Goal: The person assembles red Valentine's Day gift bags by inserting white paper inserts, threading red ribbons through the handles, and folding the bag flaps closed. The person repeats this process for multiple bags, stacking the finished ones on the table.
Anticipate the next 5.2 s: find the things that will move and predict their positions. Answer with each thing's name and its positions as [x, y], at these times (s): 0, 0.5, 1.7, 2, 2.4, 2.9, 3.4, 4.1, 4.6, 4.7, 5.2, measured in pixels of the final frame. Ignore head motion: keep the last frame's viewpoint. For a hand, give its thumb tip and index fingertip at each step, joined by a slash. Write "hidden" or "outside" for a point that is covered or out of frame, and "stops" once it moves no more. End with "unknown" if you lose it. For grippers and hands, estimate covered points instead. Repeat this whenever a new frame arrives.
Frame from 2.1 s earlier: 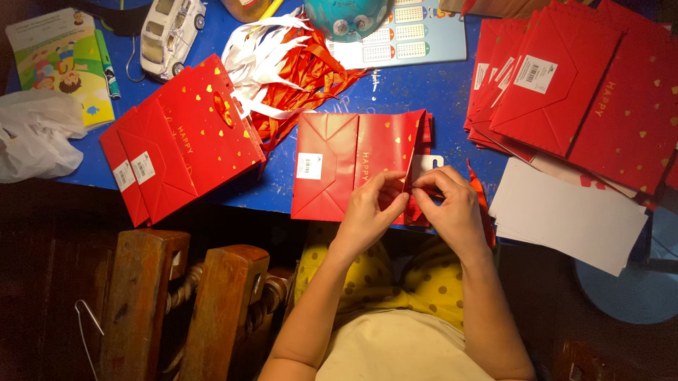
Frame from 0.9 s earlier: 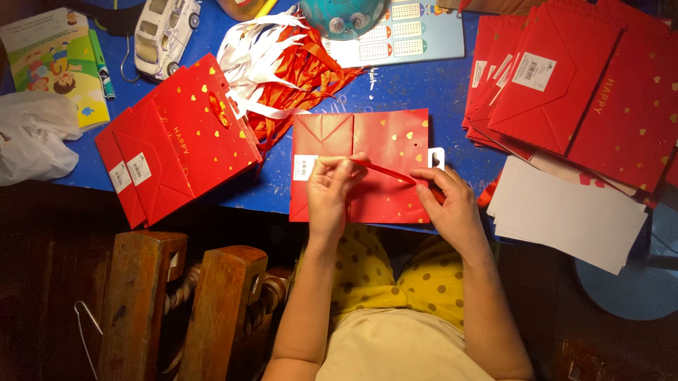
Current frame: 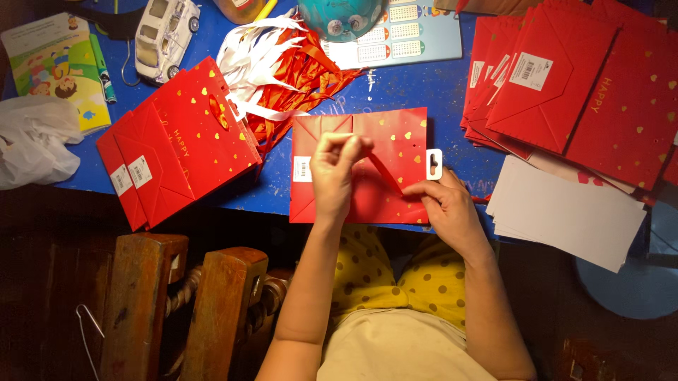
red Valentine's gift bag: [360, 166] [358, 166] [358, 170] [358, 170] [358, 169] [359, 167] [360, 169] [390, 179] [379, 174] [387, 183] [404, 148]
red ribbon: [386, 175] [393, 186] [400, 178] [401, 170] [404, 165] [418, 151] [398, 172] [396, 162] [410, 182] [428, 180] hidden
left hand: [354, 140]/[355, 140] [391, 137]/[388, 128] [406, 139]/[400, 134] [392, 129]/[401, 136] [390, 127]/[400, 133] [434, 186]/[408, 141] [395, 179]/[395, 163] [369, 177]/[374, 163] [379, 196]/[374, 180] [348, 203]/[334, 191] [349, 149]/[351, 138]
right hand: [422, 194]/[407, 187] [420, 180]/[443, 141] [418, 153]/[422, 129] [416, 152]/[420, 140] [457, 144]/[449, 139] [477, 143]/[473, 151] [415, 198]/[410, 199] [431, 240]/[422, 211] [464, 191]/[462, 177] [484, 179]/[485, 176] [473, 177]/[488, 152]

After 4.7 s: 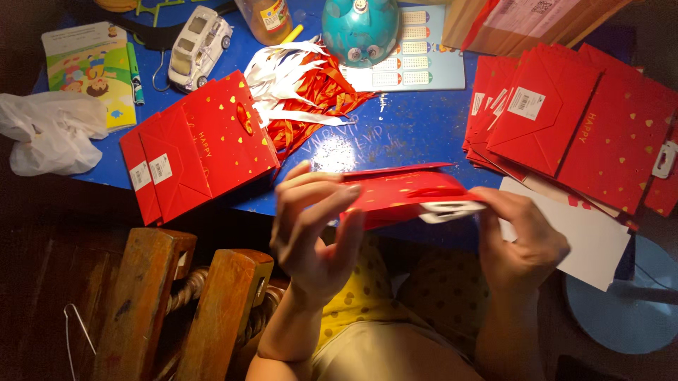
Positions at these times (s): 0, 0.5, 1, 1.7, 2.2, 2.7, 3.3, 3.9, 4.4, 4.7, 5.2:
red Valentine's gift bag: [394, 195] [408, 168] [400, 170] [397, 169] [397, 169] [397, 169] [392, 170] [384, 176] stops
red ribbon: hidden hidden hidden [374, 166] [395, 183] [473, 201] [496, 264] [453, 242] [455, 253] [454, 259] [398, 176]
left hand: [363, 204]/[352, 191] [357, 165]/[359, 154] [334, 159]/[311, 139] [401, 193]/[407, 178] [395, 188]/[402, 178] [365, 165]/[368, 151] [468, 193]/[448, 140] [433, 211]/[424, 171] [428, 199]/[427, 193] [420, 191]/[421, 189] [348, 153]/[349, 150]
right hand: [483, 198]/[485, 194] [472, 198]/[486, 175] [445, 204]/[442, 192] [417, 220]/[426, 201] [463, 224]/[459, 222] [603, 252]/[596, 253] [540, 215]/[534, 211] [440, 202]/[443, 197] [445, 201]/[447, 194] [432, 201]/[444, 177] [431, 204]/[433, 187]

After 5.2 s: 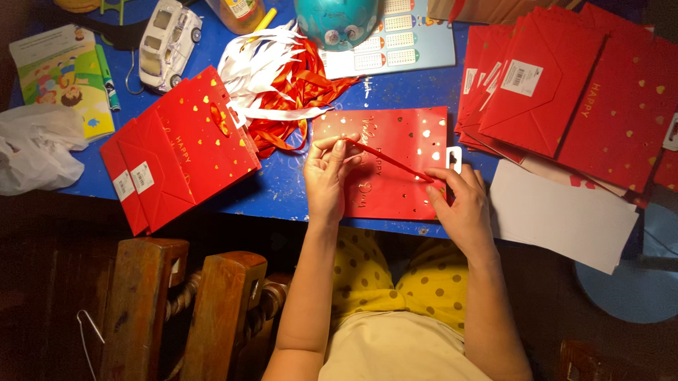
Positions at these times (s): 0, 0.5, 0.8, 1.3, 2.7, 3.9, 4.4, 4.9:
red Valentine's gift bag: [379, 164] [379, 163] [379, 163] [376, 160] [373, 164] [389, 165] [389, 167] [357, 157]
red ribbon: hidden hidden hidden hidden hidden hidden [404, 183] [311, 164]
red ribbon: [392, 162] [394, 157] [389, 158] [408, 179] [445, 161] [411, 192] [387, 156] hidden
left hand: [339, 142]/[340, 139] [347, 125]/[345, 132] [342, 126]/[344, 125] [411, 132]/[416, 124] [412, 132]/[412, 142] [416, 208]/[428, 169] [373, 199]/[382, 159] [300, 180]/[293, 158]
right hand: [429, 190]/[429, 171] [432, 187]/[431, 178] [431, 191]/[425, 177] [445, 178]/[462, 144] [492, 168]/[488, 162] [416, 199]/[412, 195] [490, 199]/[483, 175] [461, 169]/[463, 148]

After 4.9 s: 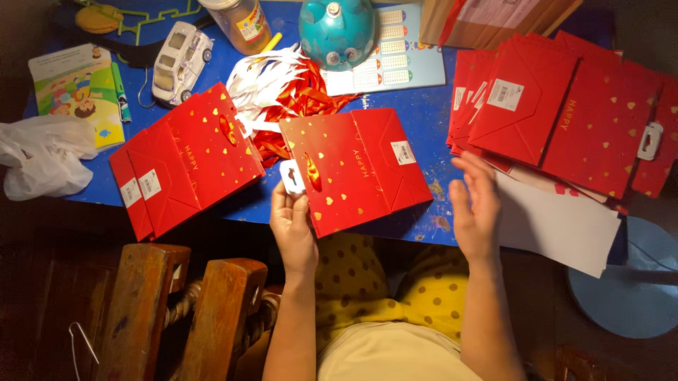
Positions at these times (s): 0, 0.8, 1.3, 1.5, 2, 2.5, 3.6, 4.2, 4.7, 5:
red Valentine's gift bag: [355, 169] [370, 159] [370, 164] [369, 166] [383, 165] stops
left hand: [300, 190]/[294, 169] [393, 117]/[381, 85] [383, 116]/[376, 99] [383, 115]/[380, 102] [388, 131]/[389, 125] [390, 159]/[389, 136] [387, 156]/[388, 150] [387, 159]/[389, 150] [384, 159]/[389, 148] [376, 166]/[393, 145]
right hand: [454, 181]/[455, 161] [396, 186]/[398, 171] [389, 7]/[385, 9] outside [418, 88]/[401, 107] [417, 149]/[406, 157] [407, 158]/[397, 162] [406, 163]/[395, 161] stops

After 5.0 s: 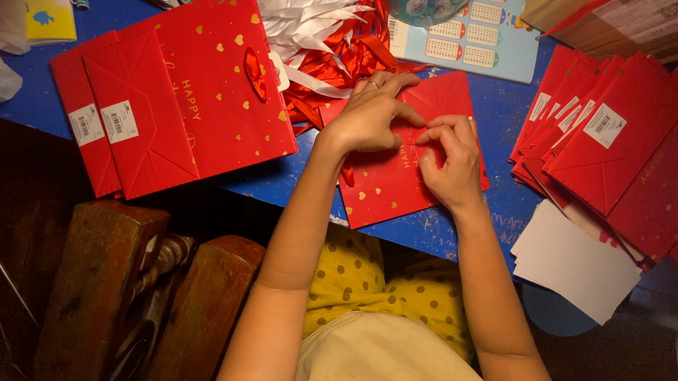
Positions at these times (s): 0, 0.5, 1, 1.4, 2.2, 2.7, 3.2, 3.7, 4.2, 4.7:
red Valentine's gift bag: [403, 150] [404, 151] [399, 147] [399, 145] [398, 147] [396, 145] [387, 139] [385, 136] stops
left hand: [394, 143]/[420, 124] [409, 150]/[405, 117] [411, 184]/[405, 151] [405, 185]/[399, 146] [409, 181]/[398, 142] [407, 174]/[395, 137] [401, 167]/[392, 140] [397, 161]/[390, 123] [398, 158]/[391, 121] [401, 155]/[405, 120]
right hand: [429, 150]/[424, 141] [418, 145]/[424, 139] [416, 145]/[419, 141] [413, 143]/[417, 140] [426, 150]/[415, 139] [425, 144]/[412, 136] [447, 132]/[432, 123] [444, 128]/[429, 119] [449, 126]/[435, 118] [446, 119]/[437, 112]

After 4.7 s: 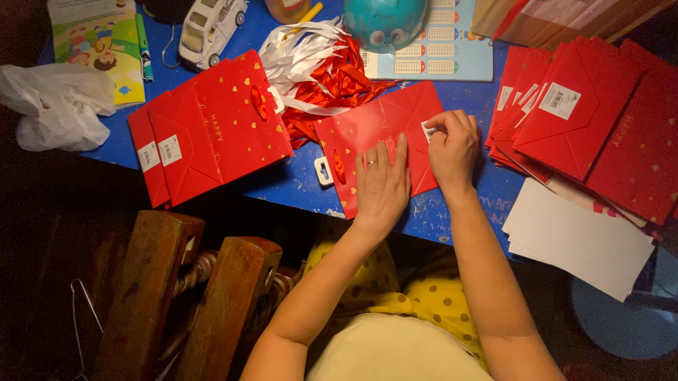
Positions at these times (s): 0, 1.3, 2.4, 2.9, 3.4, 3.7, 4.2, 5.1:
red Valentine's gift bag: [387, 149] [386, 149] [391, 152] [397, 138] [411, 182] [356, 180] [238, 133] [232, 138]
red ribbon: [339, 166] [339, 166] [327, 173] [374, 151] [445, 117] [416, 130] [286, 106] [269, 105]
left hand: [405, 168]/[402, 136] [404, 169]/[388, 138] [415, 182]/[411, 155] [465, 252]/[420, 195] [378, 234]/[397, 234] [325, 232]/[335, 240] [304, 187]/[293, 165] [487, 180]/[502, 150]
right hand: [441, 130]/[431, 125] [431, 126]/[434, 109] [438, 131]/[433, 124] [444, 216]/[455, 208] [549, 157]/[474, 132] [442, 161]/[430, 135] [322, 156]/[331, 122] [495, 173]/[512, 150]

